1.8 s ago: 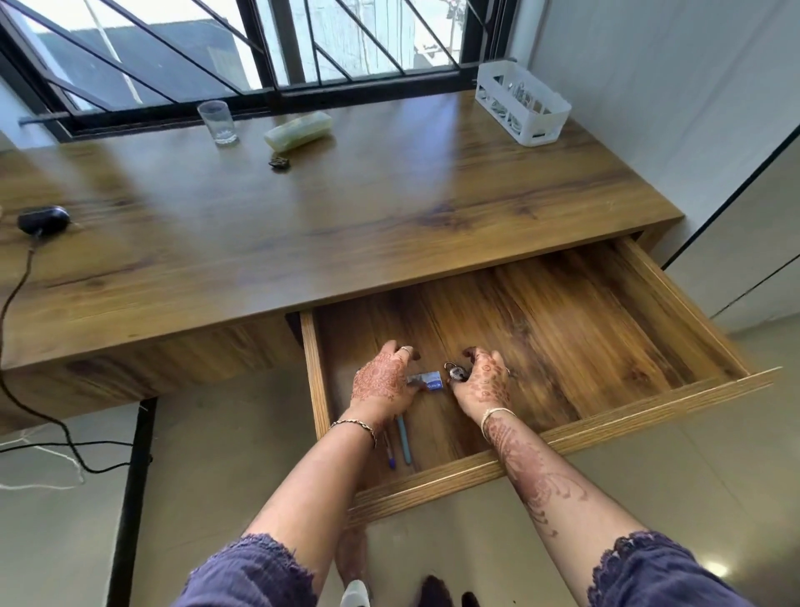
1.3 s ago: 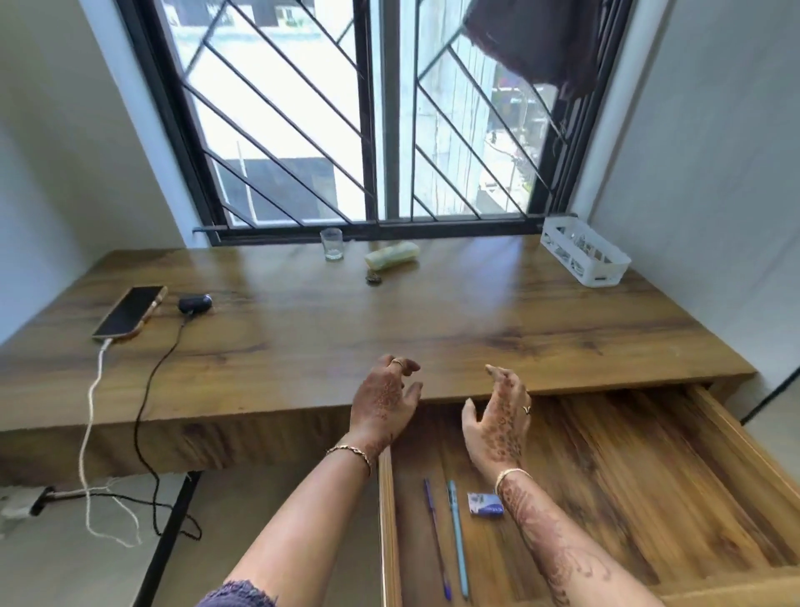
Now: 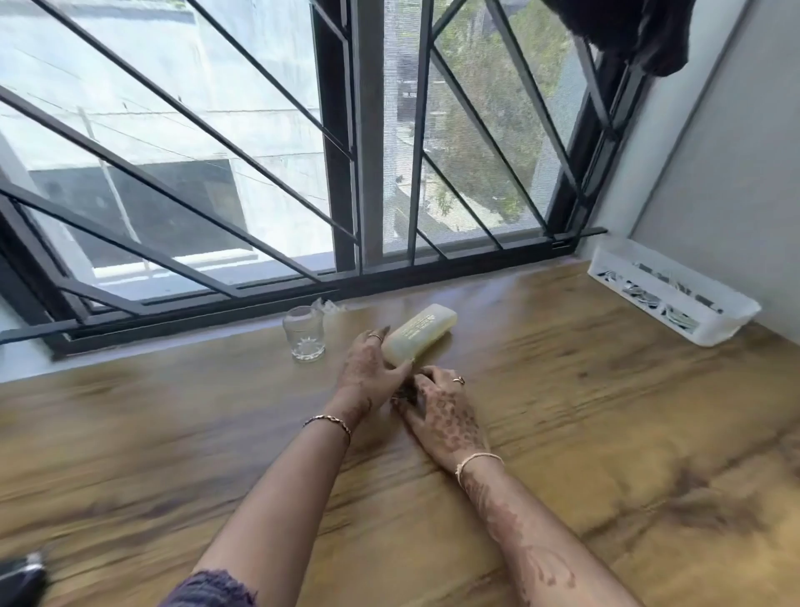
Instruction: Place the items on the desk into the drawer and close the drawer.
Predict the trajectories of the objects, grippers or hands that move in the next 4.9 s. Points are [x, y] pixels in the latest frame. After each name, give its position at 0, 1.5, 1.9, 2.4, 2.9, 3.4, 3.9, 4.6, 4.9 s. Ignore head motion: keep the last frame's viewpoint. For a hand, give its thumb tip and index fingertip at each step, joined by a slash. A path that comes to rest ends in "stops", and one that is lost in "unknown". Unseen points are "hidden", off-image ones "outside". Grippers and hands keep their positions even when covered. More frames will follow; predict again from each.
pale yellow plastic case: [419, 334] outside outside outside outside outside stops
small dark hair clip: [408, 392] outside outside outside outside hidden hidden hidden hidden
left hand: [409, 362]/[386, 327] outside outside outside outside outside outside/[464, 603] [297, 374]/[273, 365] [313, 347]/[286, 333]
right hand: [395, 397]/[405, 381] outside outside outside outside outside [599, 594]/[611, 526] [299, 390]/[344, 340] [292, 347]/[319, 310]

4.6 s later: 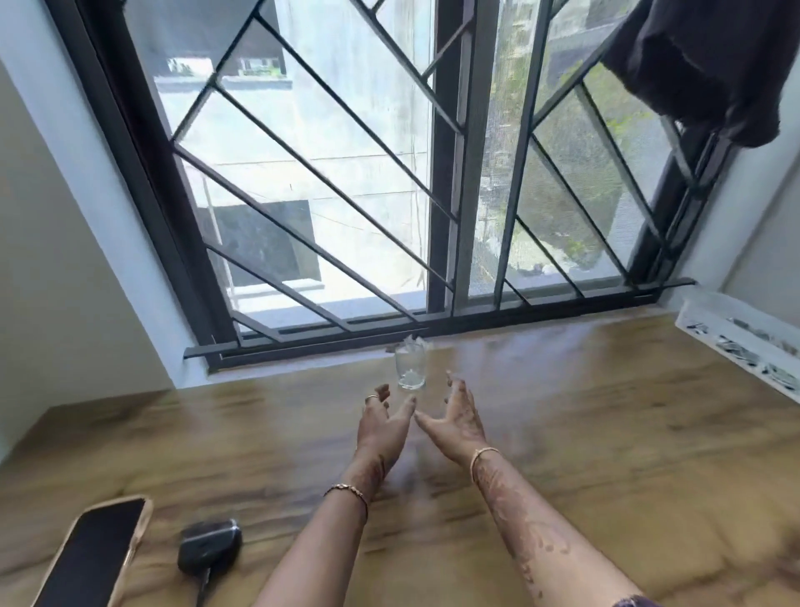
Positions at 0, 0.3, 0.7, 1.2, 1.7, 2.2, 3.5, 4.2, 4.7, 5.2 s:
small clear glass: [410, 365] [411, 364] [416, 363] [508, 424] outside outside outside outside outside outside
left hand: [412, 400]/[388, 391] [417, 378]/[393, 364] [430, 379]/[410, 361] [524, 441]/[493, 412] outside outside outside outside outside unknown
right hand: [412, 414]/[446, 374] [403, 377]/[422, 346] [410, 381]/[424, 354] [489, 443]/[509, 401] outside outside outside outside outside outside

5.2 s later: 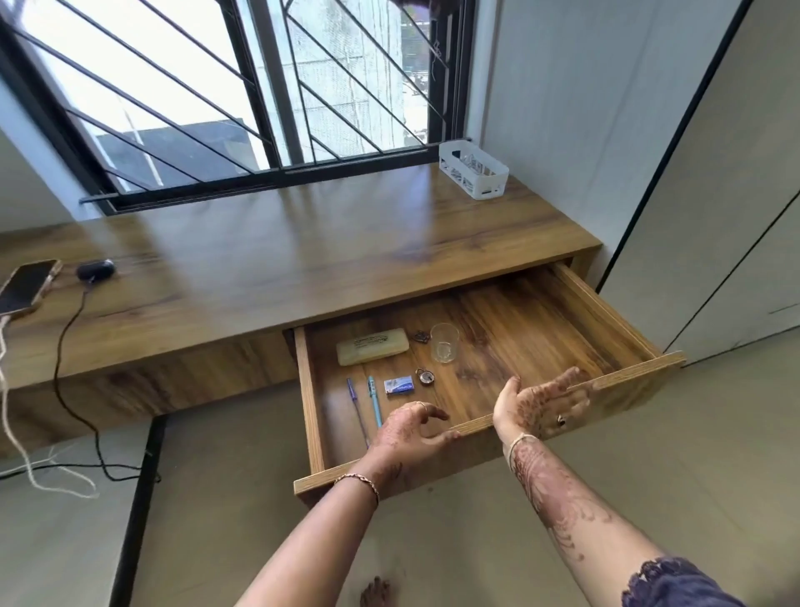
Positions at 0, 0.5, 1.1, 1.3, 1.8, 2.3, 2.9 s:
wooden desk drawer: [475, 363] [469, 349] [447, 319] [440, 313] [429, 308] stops
left hand: [456, 433]/[448, 419] [449, 428]/[448, 403] [413, 353]/[416, 324] [401, 338]/[406, 301] [390, 308]/[392, 266] stops
right hand: [515, 377]/[579, 370] [508, 366]/[558, 379] [479, 310]/[516, 324] [465, 287]/[501, 309] [422, 259]/[456, 294] [426, 266]/[468, 288] [432, 273]/[481, 284]

